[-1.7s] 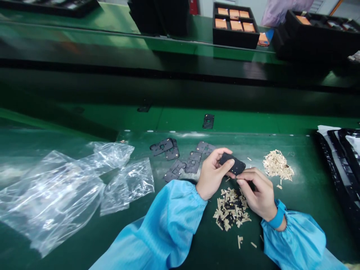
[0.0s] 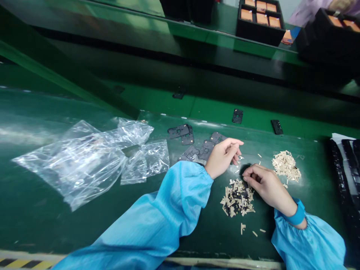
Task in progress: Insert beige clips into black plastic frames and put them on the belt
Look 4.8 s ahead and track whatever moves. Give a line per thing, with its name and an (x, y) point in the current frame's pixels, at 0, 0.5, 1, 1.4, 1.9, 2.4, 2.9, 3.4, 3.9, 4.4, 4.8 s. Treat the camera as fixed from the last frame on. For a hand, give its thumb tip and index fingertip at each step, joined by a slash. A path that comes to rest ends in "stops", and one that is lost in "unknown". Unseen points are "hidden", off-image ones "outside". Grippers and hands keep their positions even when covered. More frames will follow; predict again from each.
left hand: (242, 144)/(243, 145) (242, 144)/(243, 146) (252, 176)/(250, 169) (250, 167)/(249, 165) (250, 163)/(246, 164) (247, 175)/(247, 173) (249, 167)/(246, 169) (251, 164)/(246, 166) (250, 166)/(247, 169) (249, 161)/(245, 164) (249, 161)/(245, 164)
right hand: (244, 177)/(243, 179) (243, 181)/(239, 185) (250, 169)/(253, 172) (252, 167)/(254, 171) (253, 166)/(253, 170) (256, 166)/(256, 170) (251, 167)/(252, 173) (254, 164)/(255, 173) (252, 166)/(256, 177) (248, 169)/(246, 170) (247, 170)/(250, 177)

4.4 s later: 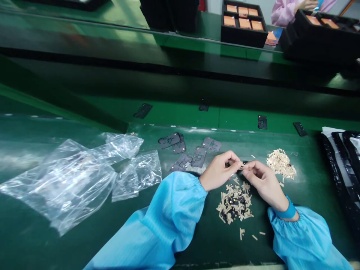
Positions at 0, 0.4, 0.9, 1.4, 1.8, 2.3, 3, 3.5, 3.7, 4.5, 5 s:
left hand: (242, 163)/(239, 166) (242, 163)/(238, 167) (242, 166)/(239, 169) (242, 168)/(247, 168) (240, 169)/(245, 171) (229, 158)/(237, 158) (243, 168)/(242, 170) (241, 166)/(240, 169) (242, 167)/(241, 171) (244, 186)/(239, 172) (245, 182)/(239, 168)
right hand: (241, 171)/(241, 172) (240, 172)/(245, 179) (244, 168)/(245, 172) (246, 168)/(246, 172) (245, 169)/(246, 174) (246, 167)/(247, 172) (244, 170)/(246, 175) (247, 171)/(245, 170) (246, 173)/(242, 172) (244, 182)/(247, 188) (250, 182)/(250, 185)

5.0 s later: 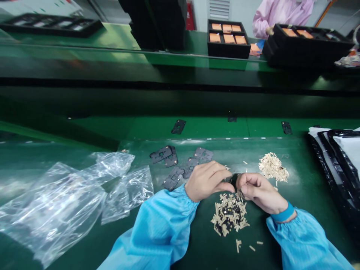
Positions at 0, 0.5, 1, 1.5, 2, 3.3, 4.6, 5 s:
black plastic frame: (232, 116) (236, 122) (240, 127) (229, 168) (223, 166) stops
left hand: (236, 190)/(230, 176) (242, 119)/(235, 115) (234, 129)/(235, 129) (233, 163)/(222, 167) (232, 166)/(222, 170) stops
right hand: (240, 190)/(242, 193) (245, 175)/(246, 180) (247, 169)/(249, 173) (239, 175)/(242, 178) (237, 179)/(240, 181) (237, 180)/(239, 181) (237, 179)/(238, 180) (234, 176)/(238, 180)

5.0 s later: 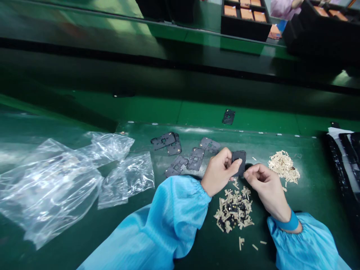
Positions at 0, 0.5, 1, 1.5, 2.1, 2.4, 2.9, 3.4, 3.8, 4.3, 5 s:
left hand: (242, 160)/(230, 165) (242, 158)/(229, 164) (247, 159)/(234, 155) (248, 161)/(234, 160) (239, 157)/(237, 151) (242, 160)/(238, 155) (243, 160)/(238, 156) (243, 161)/(238, 156) (243, 158)/(236, 155) (245, 161)/(238, 158) (246, 164)/(241, 159)
right hand: (243, 173)/(246, 177) (243, 172)/(249, 172) (252, 167)/(252, 172) (251, 170)/(251, 176) (258, 164)/(257, 165) (255, 169)/(255, 167) (255, 171)/(255, 174) (255, 172)/(254, 176) (252, 177)/(251, 180) (246, 180)/(256, 162) (243, 178)/(244, 160)

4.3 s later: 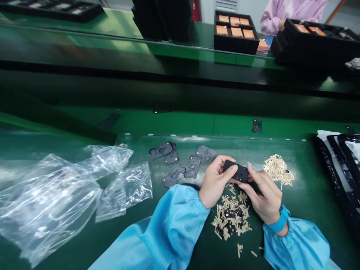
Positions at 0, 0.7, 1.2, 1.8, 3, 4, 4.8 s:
black plastic frame: (236, 171) (234, 171) (239, 121) (284, 116) stops
small beige clip: hidden hidden hidden (237, 180) (241, 175) (243, 175) (241, 177)
left hand: (239, 166)/(233, 163) (240, 169)/(236, 164) (224, 149)/(224, 152) (232, 161)/(235, 164) (237, 176)/(240, 178) (239, 174)/(242, 174) (239, 176)/(239, 178)
right hand: (242, 184)/(249, 167) (239, 183)/(239, 166) (240, 172)/(241, 166) (241, 177)/(243, 181) (241, 177)/(241, 180) (244, 177)/(244, 182) (245, 178)/(240, 180)

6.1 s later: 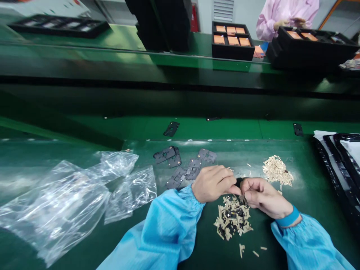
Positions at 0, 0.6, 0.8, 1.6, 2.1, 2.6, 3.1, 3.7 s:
black plastic frame: (214, 119) (222, 117) (224, 117) (231, 157) (229, 169) stops
left hand: (242, 195)/(234, 183) (215, 118)/(219, 116) (218, 119)/(221, 119) (234, 159)/(227, 155) (235, 162)/(230, 162) (234, 164)/(228, 165) stops
right hand: (245, 196)/(246, 197) (248, 176)/(249, 182) (249, 175)/(250, 180) (244, 178)/(247, 180) (242, 180)/(245, 182) (242, 183)/(243, 185) stops

